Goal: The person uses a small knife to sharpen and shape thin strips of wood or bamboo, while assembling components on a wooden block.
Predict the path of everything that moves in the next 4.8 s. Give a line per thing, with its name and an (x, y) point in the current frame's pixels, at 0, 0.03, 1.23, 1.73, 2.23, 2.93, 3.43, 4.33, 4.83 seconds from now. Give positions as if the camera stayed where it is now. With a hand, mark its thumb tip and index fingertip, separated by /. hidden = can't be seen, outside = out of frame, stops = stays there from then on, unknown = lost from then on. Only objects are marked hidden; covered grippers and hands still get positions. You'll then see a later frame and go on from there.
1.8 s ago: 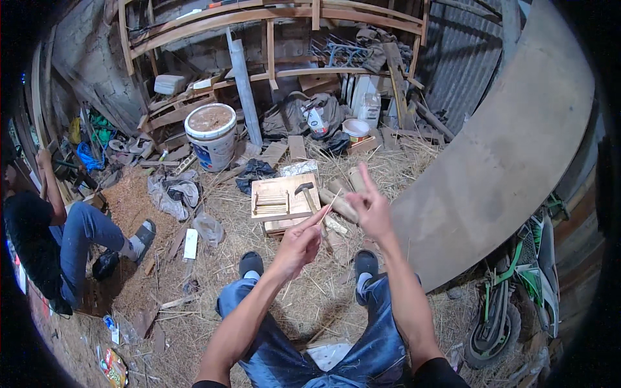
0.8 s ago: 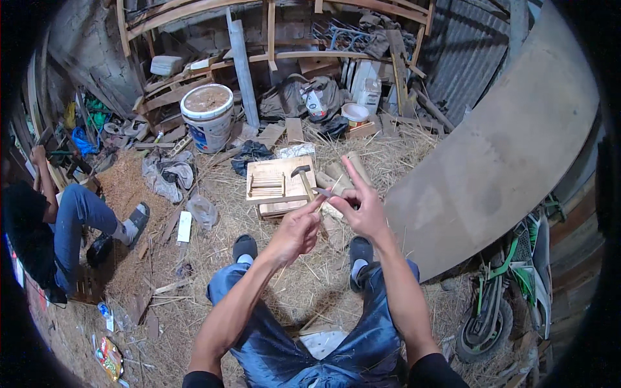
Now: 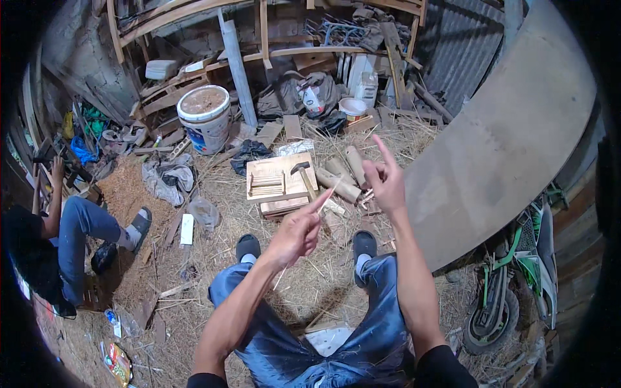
thin bamboo strip: (309, 227) (308, 224) (304, 225) (308, 221) (315, 214) (314, 209) (314, 189) (322, 189) (328, 161)
small knife: (378, 173) (377, 174) (343, 189) (346, 190) (351, 181) (363, 181) (358, 174) (366, 169) (326, 188)
left hand: (317, 217)/(328, 193) (316, 215)/(325, 191) (314, 213)/(324, 190) (313, 212)/(324, 190) (316, 211)/(326, 194) (318, 212)/(325, 193) (300, 202)/(302, 196) (297, 212)/(309, 194) (299, 199)/(301, 191)
right hand: (351, 176)/(365, 145) (352, 178)/(365, 147) (338, 187)/(349, 154) (339, 190)/(331, 178) (338, 190)/(337, 172) (354, 171)/(347, 171) (364, 168)/(351, 179) (361, 172)/(350, 185) (336, 185)/(333, 198)

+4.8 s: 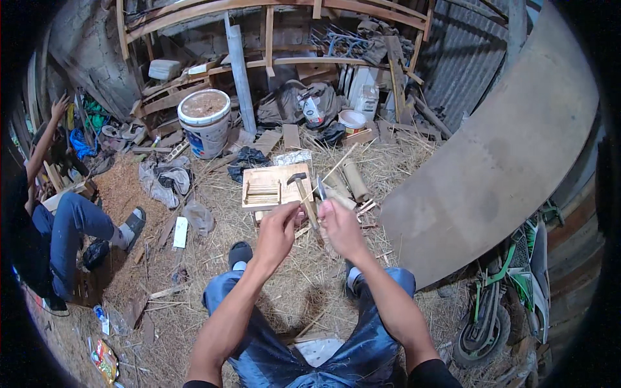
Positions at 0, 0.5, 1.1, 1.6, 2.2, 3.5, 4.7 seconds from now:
thin bamboo strip: (328, 175) (347, 189) (344, 185) (338, 184) (289, 208) (319, 252) (325, 258)
small knife: (324, 202) (355, 193) (349, 195) (318, 212) (342, 211) (338, 207) (365, 181)
left hand: (297, 211)/(300, 203) (310, 220)/(313, 215) (305, 214)/(306, 211) (304, 214)/(306, 209) (287, 205)/(286, 193) (323, 252)/(324, 205) (326, 263)/(325, 203)
right hand: (335, 199)/(331, 211) (345, 196)/(339, 206) (334, 200)/(331, 204) (322, 203)/(319, 209) (334, 214)/(340, 215) (329, 209)/(329, 200) (354, 182)/(348, 178)

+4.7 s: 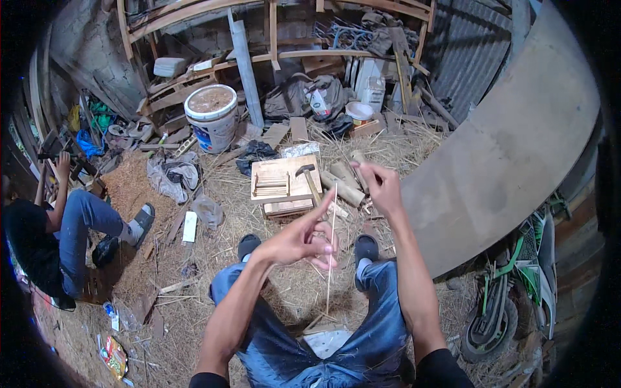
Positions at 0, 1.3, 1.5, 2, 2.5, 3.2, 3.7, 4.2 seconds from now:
thin bamboo strip: (332, 247) (325, 251) (324, 246) (329, 256) (322, 252) (319, 258) stops
small knife: (371, 171) (371, 168) (343, 201) (373, 170) (339, 202) (345, 197) (348, 202) (342, 197)
left hand: (333, 252)/(331, 192) (327, 256)/(329, 194) (328, 251)/(327, 190) (331, 262)/(337, 200) (324, 258)/(327, 194) (320, 261)/(326, 198) stops
right hand: (359, 171)/(354, 168) (359, 171)/(354, 167) (336, 202)/(336, 196) (363, 170)/(357, 167) (331, 203)/(329, 194) (335, 199)/(332, 188) (339, 203)/(336, 196) (337, 198)/(336, 185)

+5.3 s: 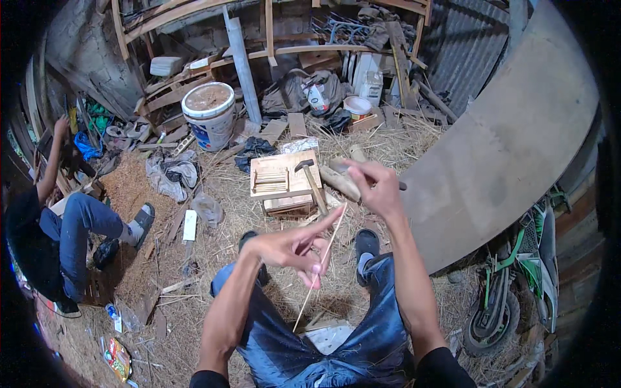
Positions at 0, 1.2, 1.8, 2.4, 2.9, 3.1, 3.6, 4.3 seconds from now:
thin bamboo strip: (322, 265) (313, 239) (316, 247) (317, 243) (321, 247) (319, 241) (324, 258) (315, 252)
small knife: (363, 176) (373, 178) (344, 194) (340, 195) (368, 176) (339, 199) (370, 173) (345, 191)
left hand: (319, 267)/(331, 201) (315, 250)/(315, 180) (318, 256)/(325, 196) (322, 251)/(322, 183) (324, 255)/(325, 184) (320, 247)/(318, 177) (325, 262)/(338, 200) (317, 258)/(324, 191)
right hand: (349, 172)/(347, 165) (358, 174)/(354, 166) (334, 196)/(331, 184) (330, 199)/(330, 188) (358, 174)/(351, 167) (330, 202)/(331, 191) (355, 166)/(354, 159) (334, 196)/(332, 184)

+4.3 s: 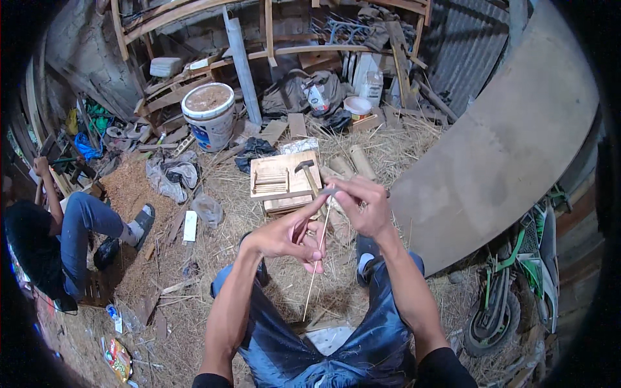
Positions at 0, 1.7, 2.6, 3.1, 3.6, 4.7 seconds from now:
thin bamboo strip: (317, 252) (319, 249) (318, 248) (318, 255) (312, 251) (343, 180)
small knife: (347, 191) (345, 196) (345, 196) (361, 180) (353, 184) (376, 185)
left hand: (319, 258)/(326, 192) (320, 256)/(330, 197) (319, 256)/(326, 191) (320, 263)/(334, 196) (316, 254)/(325, 189) (310, 200)/(307, 200)
right hand: (337, 197)/(335, 185) (335, 201)/(337, 191) (337, 202)/(336, 192) (347, 185)/(345, 174) (342, 188)/(342, 177) (362, 168)/(359, 172)

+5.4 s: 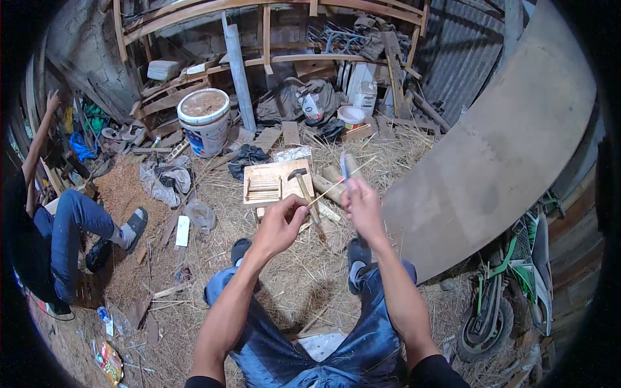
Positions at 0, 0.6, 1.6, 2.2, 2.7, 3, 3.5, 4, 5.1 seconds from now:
thin bamboo strip: (340, 182) (334, 184) (286, 165) (330, 167) (343, 169) (327, 189) (332, 192) (321, 182) (331, 187)
small knife: (348, 186) (325, 199) (333, 217) (326, 204) (336, 205) (351, 199) (346, 196) (341, 200) (333, 206)
left hand: (305, 208)/(306, 208) (304, 205)/(306, 209) (298, 187)/(295, 175) (308, 205)/(308, 200) (311, 210)/(312, 205) (303, 215)/(305, 209) (308, 220)/(310, 217) (296, 212)/(296, 207) (301, 219)/(304, 211)
right hand: (350, 183)/(338, 185) (330, 193)/(325, 202) (313, 203)/(311, 211) (320, 202)/(312, 192) (329, 192)/(325, 192) (342, 187)/(336, 189) (345, 179)/(342, 190) (342, 185)/(334, 190) (328, 191)/(321, 196)

